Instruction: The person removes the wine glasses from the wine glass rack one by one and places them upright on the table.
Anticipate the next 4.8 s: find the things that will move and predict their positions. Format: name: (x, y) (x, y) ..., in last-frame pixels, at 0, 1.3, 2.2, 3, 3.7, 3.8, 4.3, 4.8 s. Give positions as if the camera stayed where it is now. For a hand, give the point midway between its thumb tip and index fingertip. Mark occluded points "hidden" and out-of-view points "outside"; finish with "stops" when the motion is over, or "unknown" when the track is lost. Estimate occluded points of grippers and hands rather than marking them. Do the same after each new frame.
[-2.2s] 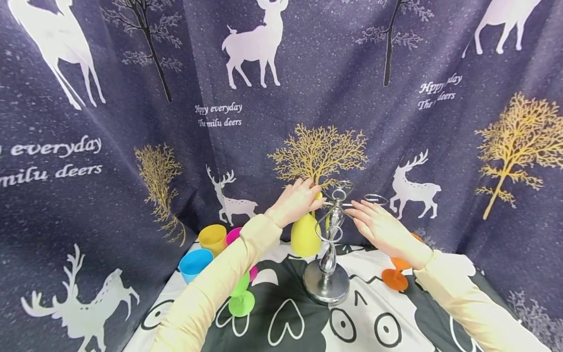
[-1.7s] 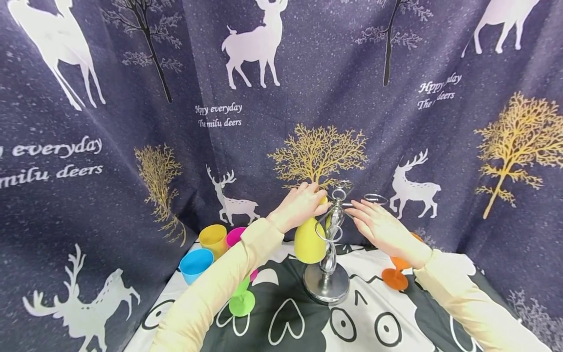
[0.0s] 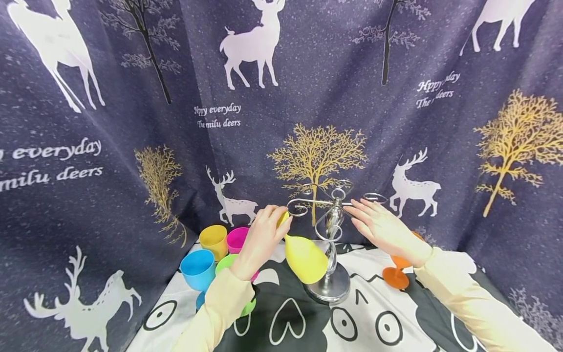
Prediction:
yellow plastic wine glass: (303, 253) (315, 276) (324, 282) (326, 272) (329, 278) (329, 279) (330, 284) (333, 284)
left hand: (289, 216) (284, 240) (289, 255) (292, 258) (302, 265) (303, 267) (309, 273) (313, 277)
right hand: (350, 217) (350, 217) (357, 232) (342, 275) (335, 293) (333, 294) (329, 291) (332, 286)

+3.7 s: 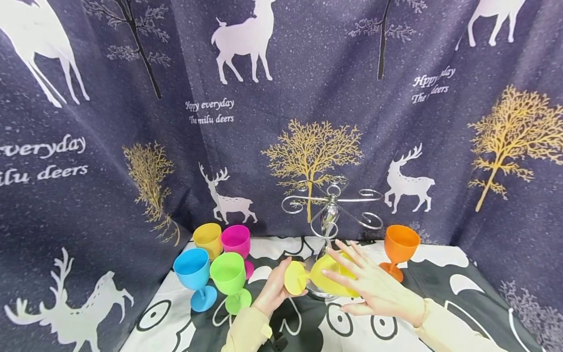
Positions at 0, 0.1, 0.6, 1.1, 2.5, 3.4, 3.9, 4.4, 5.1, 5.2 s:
yellow plastic wine glass: (325, 276) (325, 277) (327, 282) (330, 282) (348, 288) (367, 290) (384, 288) (412, 282) (438, 268) (439, 265)
left hand: (298, 263) (299, 265) (305, 271) (309, 275) (287, 216) (292, 192) (297, 196) stops
right hand: (332, 292) (330, 293) (326, 289) (329, 285) (345, 284) (363, 284) (379, 279) (407, 269) (429, 249) (428, 246)

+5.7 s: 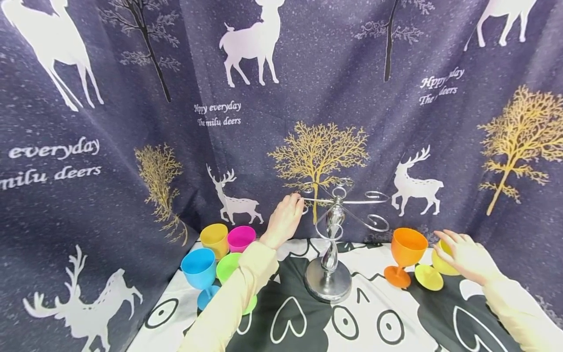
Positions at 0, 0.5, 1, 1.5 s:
right hand: (436, 244) (435, 243) (428, 238) (424, 233)

